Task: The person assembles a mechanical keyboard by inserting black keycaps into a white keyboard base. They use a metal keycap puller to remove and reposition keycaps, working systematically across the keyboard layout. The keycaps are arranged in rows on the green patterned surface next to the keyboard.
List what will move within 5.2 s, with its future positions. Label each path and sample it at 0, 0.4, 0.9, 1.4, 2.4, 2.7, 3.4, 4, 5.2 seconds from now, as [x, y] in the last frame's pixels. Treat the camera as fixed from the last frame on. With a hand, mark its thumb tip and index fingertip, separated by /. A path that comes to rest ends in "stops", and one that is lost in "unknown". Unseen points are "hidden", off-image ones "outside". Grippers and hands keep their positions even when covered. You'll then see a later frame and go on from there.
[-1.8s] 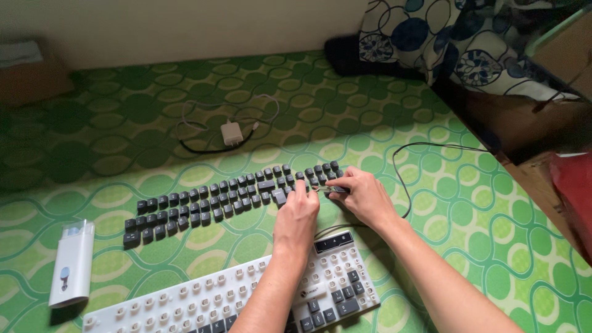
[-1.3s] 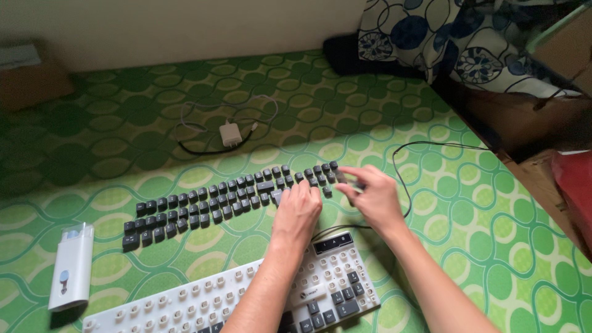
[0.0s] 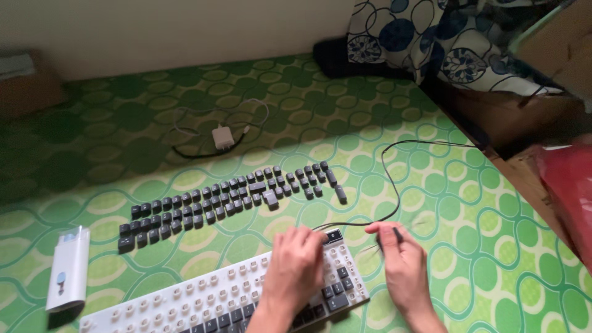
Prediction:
black-handled wire keycap puller: [388, 238] [367, 252] [354, 262] [350, 265] [371, 240] [370, 244] [367, 267] [364, 255] [338, 253]
small black keycap: [342, 272] [342, 272] hidden hidden [329, 259] [327, 254] [326, 256] [328, 255] [321, 254]
left hand: [318, 249]/[321, 240] [345, 280]/[339, 266] [342, 279]/[336, 264] [339, 281]/[335, 265] [327, 260]/[322, 245] [327, 258]/[323, 252] [325, 259]/[323, 251] [322, 258]/[327, 249] [319, 252]/[324, 247]
right hand: [385, 227]/[371, 234] [353, 250]/[353, 248] [343, 261]/[343, 257] [342, 267]/[341, 263] [361, 237]/[350, 244] [358, 240]/[344, 246] [355, 258]/[340, 256] [359, 247]/[344, 250] [321, 261]/[321, 242]

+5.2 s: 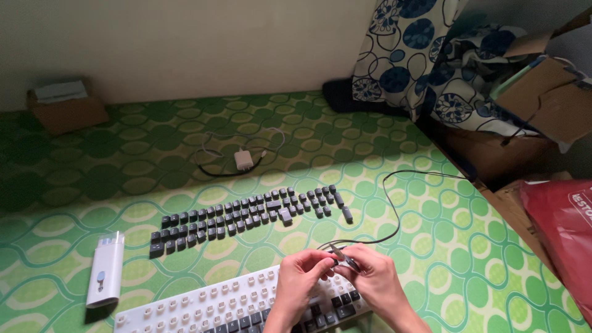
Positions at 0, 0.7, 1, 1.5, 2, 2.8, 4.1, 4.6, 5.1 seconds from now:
black-handled wire keycap puller: [349, 261] [346, 198] [341, 200] [341, 199] [366, 211] [368, 213] [363, 209] [370, 208] [369, 231]
small black keycap: [334, 263] [338, 202] [336, 206] stops
left hand: [331, 261]/[335, 258] [332, 238]/[333, 239] [335, 217]/[332, 218] [338, 221]/[338, 211] [345, 225]/[344, 223] [345, 227]/[344, 218] [343, 227]/[342, 224] [343, 227]/[342, 227] [343, 261]/[347, 255]
right hand: [334, 269]/[334, 252] [342, 205]/[341, 196] [342, 208]/[338, 197] [342, 210]/[339, 198] [353, 216]/[363, 211] [355, 214]/[365, 205] [352, 209]/[359, 217] [358, 202]/[361, 204] [364, 226]/[353, 231]

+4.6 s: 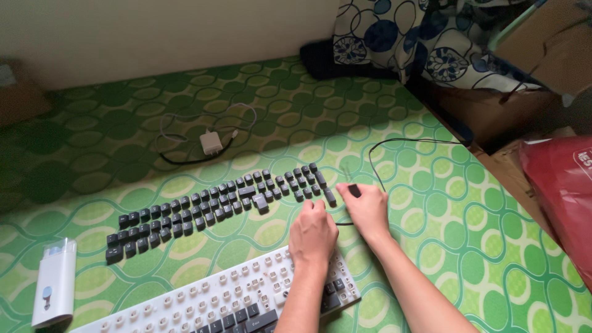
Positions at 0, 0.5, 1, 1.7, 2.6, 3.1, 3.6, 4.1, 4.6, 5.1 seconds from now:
black-handled wire keycap puller: [353, 190] [348, 218] [331, 268] [355, 280] [332, 258] [321, 256] [311, 222] [309, 204] [306, 200] [352, 189]
small black keycap: [320, 296] [320, 296] [320, 296] [323, 297] [305, 268] [299, 266] [304, 231] [301, 208] stops
left hand: [323, 213]/[323, 213] [320, 254]/[324, 247] [317, 311]/[312, 300] [321, 311]/[312, 297] [294, 270]/[303, 264] [289, 267]/[287, 243] [292, 238]/[289, 224] [288, 229]/[294, 225] stops
right hand: [339, 184]/[343, 186] [342, 214]/[331, 219] [320, 275]/[324, 269] [342, 279]/[334, 282] [328, 254]/[316, 254] [306, 271]/[304, 255] [312, 235]/[302, 225] [306, 210]/[301, 200] [305, 208]/[300, 196] [340, 183]/[330, 194]

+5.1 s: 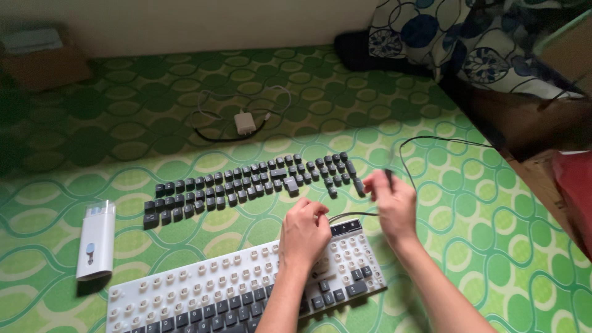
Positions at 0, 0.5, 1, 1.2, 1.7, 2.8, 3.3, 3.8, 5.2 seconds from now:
black-handled wire keycap puller: [388, 179] [392, 227] [377, 256] [372, 262] [372, 264] [381, 248] [384, 232] [344, 240] [383, 177]
small black keycap: [356, 275] [356, 275] hidden hidden hidden [339, 252] [334, 239] [334, 240] [343, 189]
left hand: [319, 214]/[325, 212] [341, 252]/[346, 244] [356, 283]/[350, 270] [356, 285]/[351, 272] [355, 286]/[350, 270] [340, 261]/[337, 251] [330, 246]/[333, 233] [332, 248]/[332, 242] [338, 248]/[341, 242]
right hand: [377, 171]/[365, 182] [378, 230]/[378, 228] [362, 259]/[366, 255] [359, 266]/[363, 261] [360, 268]/[362, 262] [367, 244]/[353, 247] [375, 231]/[362, 241] [336, 252]/[336, 235] [369, 179]/[362, 181]

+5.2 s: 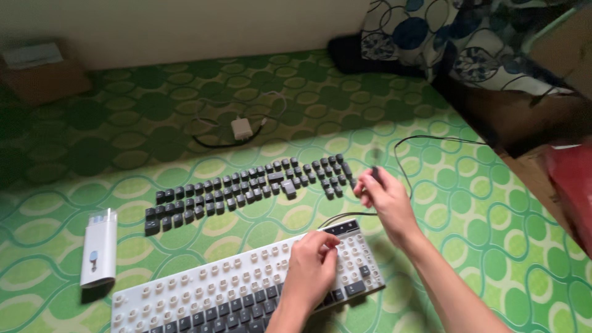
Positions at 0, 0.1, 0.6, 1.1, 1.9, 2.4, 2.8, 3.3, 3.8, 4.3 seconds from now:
black-handled wire keycap puller: [376, 176] [388, 191] [394, 245] [376, 263] [393, 244] [400, 247] [400, 248] [399, 232] [371, 198] [353, 178]
small black keycap: [364, 271] [364, 271] hidden hidden [366, 259] [356, 249] [358, 248] [354, 239] [356, 199] [347, 181]
left hand: [335, 247]/[337, 241] [346, 250]/[348, 240] [367, 273]/[361, 261] [365, 276]/[361, 257] [367, 266]/[361, 253] [357, 256]/[354, 242] [358, 256]/[358, 242] [348, 240]/[352, 232] [349, 200]/[353, 194] [322, 205]/[330, 203]
right hand: [362, 178]/[356, 181] [382, 193]/[368, 196] [379, 244]/[384, 240] [367, 266]/[366, 257] [378, 247]/[371, 249] [385, 243]/[368, 244] [385, 246]/[369, 246] [387, 231]/[376, 230] [357, 206]/[360, 191] [350, 186]/[347, 174]

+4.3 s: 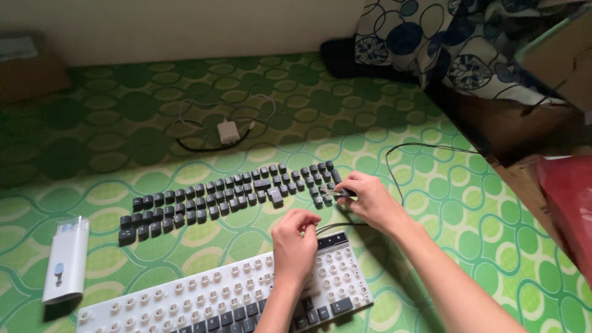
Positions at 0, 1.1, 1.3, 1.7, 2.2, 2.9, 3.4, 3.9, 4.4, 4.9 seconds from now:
black-handled wire keycap puller: [343, 192] [360, 199] [376, 230] [362, 305] [366, 313] [359, 329] [362, 331] [366, 274] [346, 216] [338, 214]
wide black keycap: [341, 306] [341, 306] [341, 306] [341, 306] hidden hidden hidden [338, 257] [327, 215] [324, 214]
left hand: [309, 222]/[318, 219] [310, 225]/[317, 223] [311, 230]/[320, 226] outside/[337, 311] [343, 316]/[329, 302] [336, 319]/[331, 301] [343, 314]/[333, 300] [324, 279]/[332, 267] [312, 225]/[307, 219] [306, 222]/[306, 222]
right hand: [339, 201]/[337, 188] [348, 195]/[349, 191] [360, 223]/[355, 229] [348, 313]/[342, 295] [357, 323]/[344, 309] [365, 328]/[345, 303] [355, 319]/[349, 300] [344, 277]/[342, 262] [336, 220]/[333, 209] [330, 217]/[327, 205]

